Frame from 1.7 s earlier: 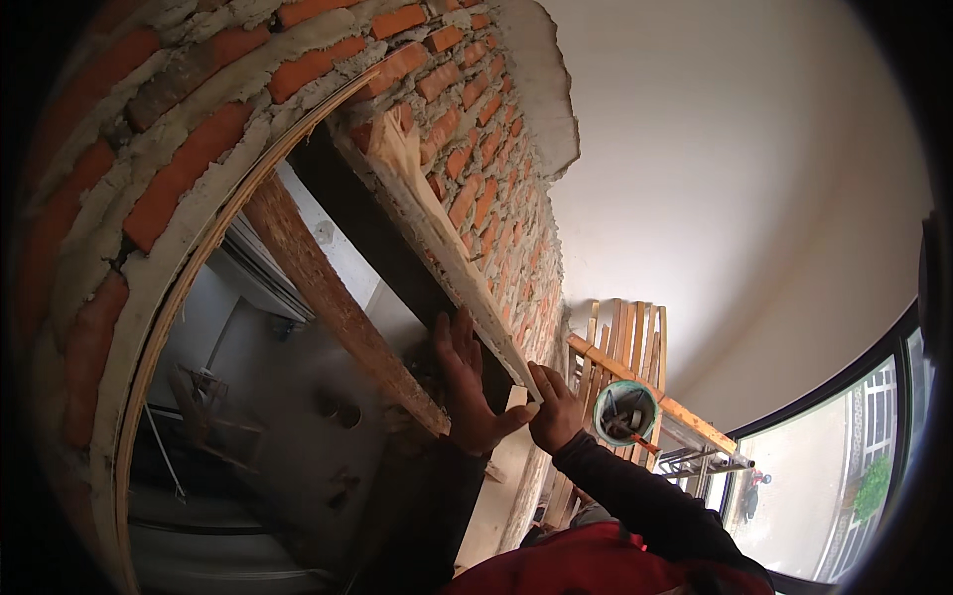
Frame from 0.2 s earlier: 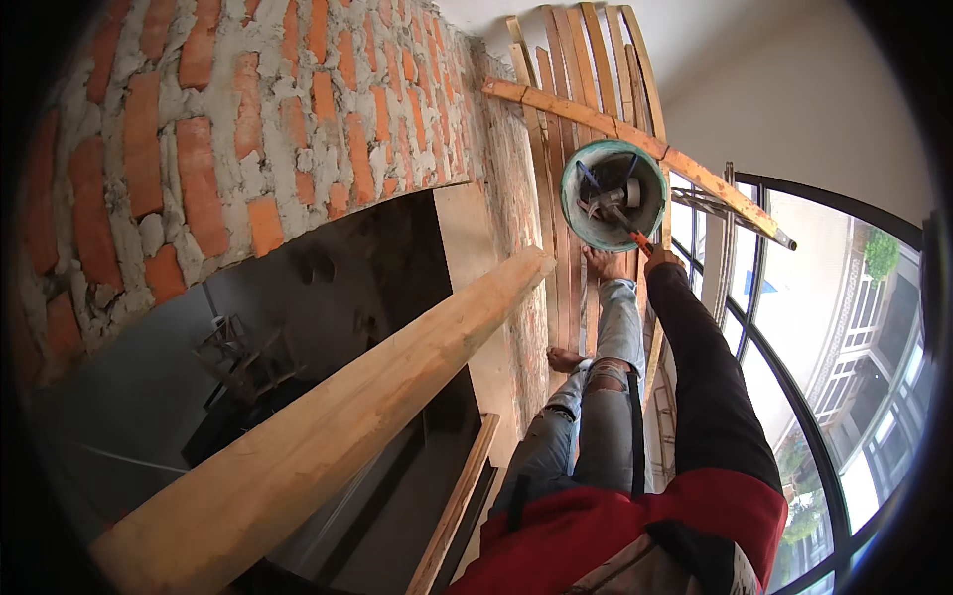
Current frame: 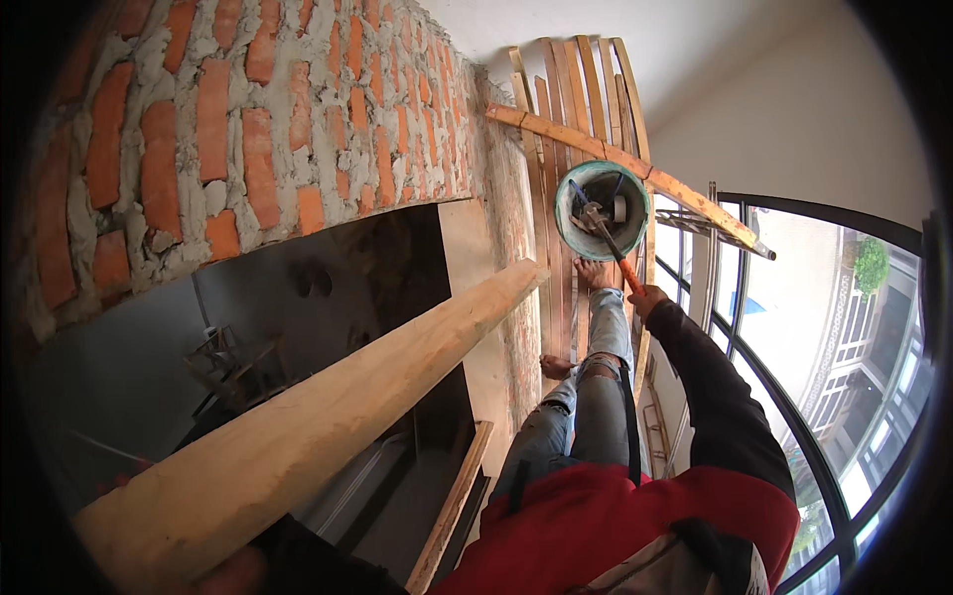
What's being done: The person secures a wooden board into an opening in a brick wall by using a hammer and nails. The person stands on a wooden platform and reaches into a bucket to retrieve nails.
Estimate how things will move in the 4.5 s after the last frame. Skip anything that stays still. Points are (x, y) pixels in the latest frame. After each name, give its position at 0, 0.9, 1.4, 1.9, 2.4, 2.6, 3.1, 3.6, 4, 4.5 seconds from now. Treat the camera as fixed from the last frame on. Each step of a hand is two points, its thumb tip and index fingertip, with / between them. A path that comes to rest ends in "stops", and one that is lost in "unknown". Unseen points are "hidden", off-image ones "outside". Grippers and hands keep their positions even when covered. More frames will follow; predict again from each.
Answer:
light wooden board: (335, 409) outside (244, 581) (243, 590) outside (234, 588) (221, 594) outside outside hidden
claw hammer with orange and black handle: (618, 256) (556, 328) (582, 319) (554, 344) (536, 362) (565, 344) (562, 342) outside hidden hidden
left hand: (194, 536)/(123, 552) outside outside/(165, 586) outside/(173, 580) outside outside/(170, 578) outside/(155, 552) outside/(148, 547) unknown
right hand: (631, 299)/(634, 298) (561, 360)/(563, 351) (571, 353)/(574, 348) (561, 369)/(563, 366) (548, 384)/(551, 380) (564, 370)/(567, 367) (572, 396)/(577, 376) outside outside outside

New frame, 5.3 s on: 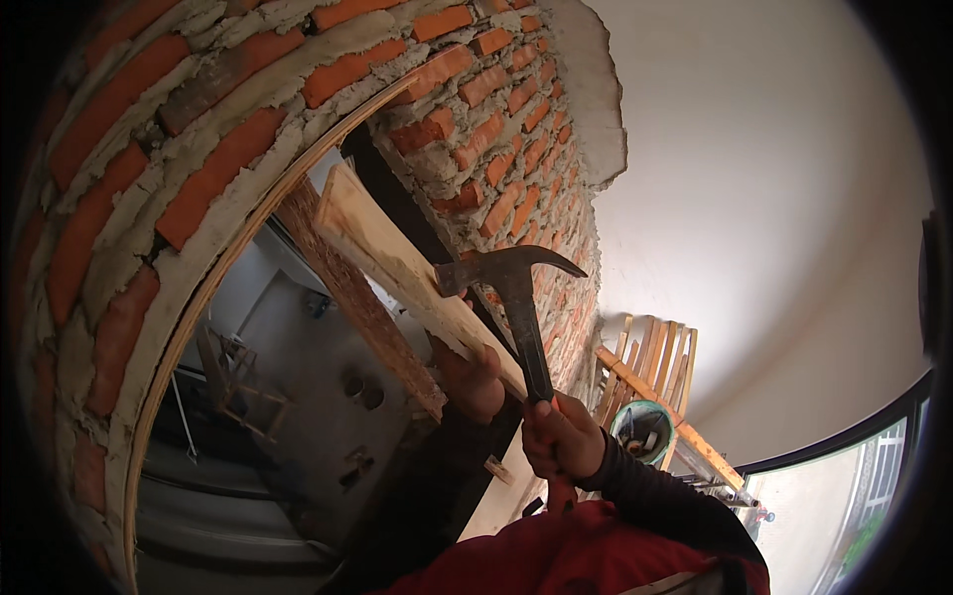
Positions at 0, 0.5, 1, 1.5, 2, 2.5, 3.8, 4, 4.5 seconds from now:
light wooden board: (424, 290) (477, 229) (466, 245) (475, 233) (474, 234) (465, 222) (455, 205) (456, 208) (449, 199)
claw hammer with orange and black handle: (530, 350) (692, 328) (708, 382) (708, 392) (702, 381) (693, 386) (670, 381) (657, 355) (439, 252)
left hand: (482, 357)/(438, 290) (539, 250)/(420, 186) (515, 247)/(421, 217) (518, 229)/(425, 207) (509, 222)/(419, 205) (509, 230)/(431, 206) (479, 206)/(416, 184) (480, 205)/(416, 182) (484, 201)/(425, 185)
right hand: (549, 395)/(542, 423) (691, 353)/(679, 378) (707, 398)/(701, 416) (708, 402)/(704, 419) (702, 392)/(701, 408) (693, 395)/(692, 410) (670, 399)/(669, 413) (658, 380)/(661, 392) (482, 283)/(486, 242)

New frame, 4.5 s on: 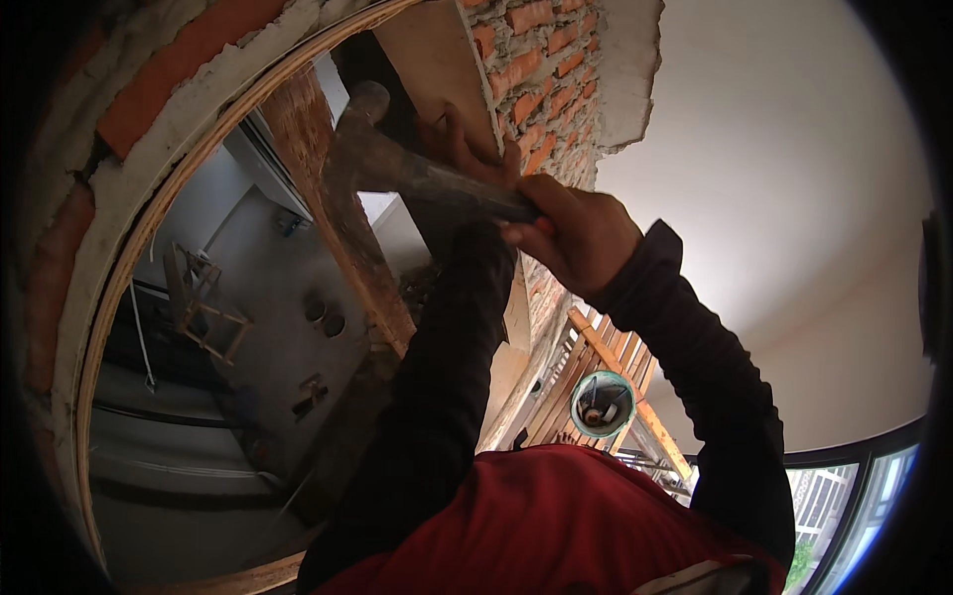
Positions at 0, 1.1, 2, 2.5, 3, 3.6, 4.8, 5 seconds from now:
light wooden board: (476, 131) (476, 93) (478, 78) (483, 80) (494, 136) (488, 137) (489, 128) (496, 121)
claw hammer with orange and black handle: (469, 190) (467, 108) (465, 96) (472, 92) (580, 180) (592, 178) (478, 94) (489, 81)
left hand: (514, 142)/(453, 110) (521, 133)/(465, 104) (503, 120)/(471, 105) (512, 116)/(475, 94) (514, 137)/(460, 102) (516, 139)/(465, 107) (528, 127)/(472, 99) (531, 126)/(477, 97)
right hand: (515, 237)/(526, 190) (492, 143)/(521, 147) (483, 135)/(511, 143) (493, 127)/(519, 138) (583, 213)/(583, 229) (602, 213)/(592, 234) (505, 120)/(536, 116) (506, 111)/(539, 109)

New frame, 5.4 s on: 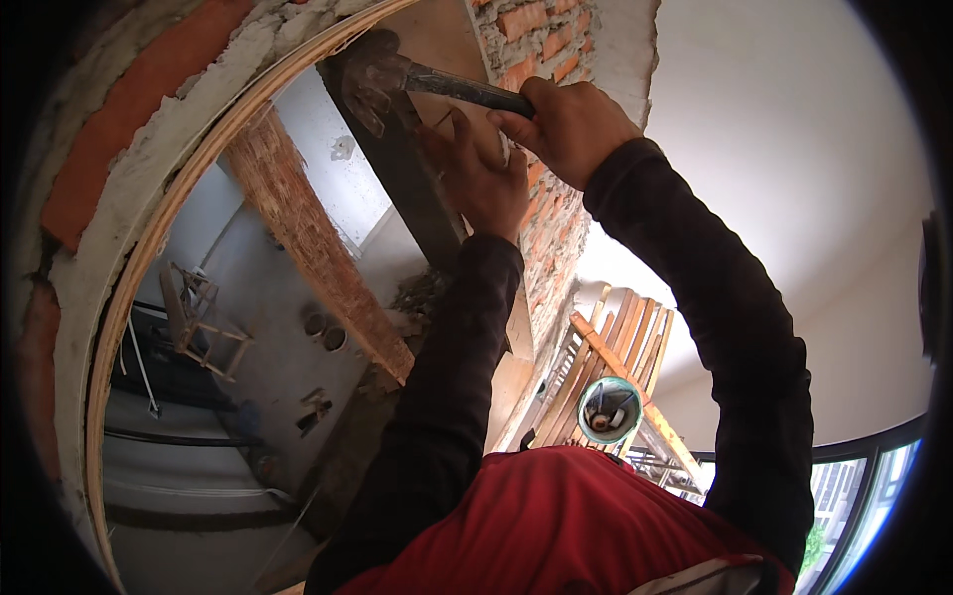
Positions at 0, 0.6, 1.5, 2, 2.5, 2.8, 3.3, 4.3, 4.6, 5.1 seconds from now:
light wooden board: (485, 140) (481, 148) (484, 144) (482, 141) (481, 140) (480, 140) (486, 145) (470, 152) (474, 146) (481, 171)
claw hammer with orange and black handle: (472, 92) (464, 111) (593, 156) (571, 139) (564, 136) (561, 130) (558, 129) (567, 210) (556, 202) (624, 271)
left hand: (525, 141)/(461, 112) (515, 147)/(459, 110) (509, 149)/(453, 116) (514, 153)/(455, 118) (511, 151)/(453, 115) (505, 150)/(451, 118) (511, 151)/(453, 115) (511, 174)/(427, 138) stops
right hand: (500, 128)/(535, 124) (498, 120)/(537, 115) (598, 188)/(568, 209) (570, 167)/(536, 194) (571, 155)/(537, 187) (572, 152)/(547, 193) (572, 147)/(548, 190) (569, 229)/(542, 257) (564, 216)/(537, 247) (629, 286)/(610, 308)

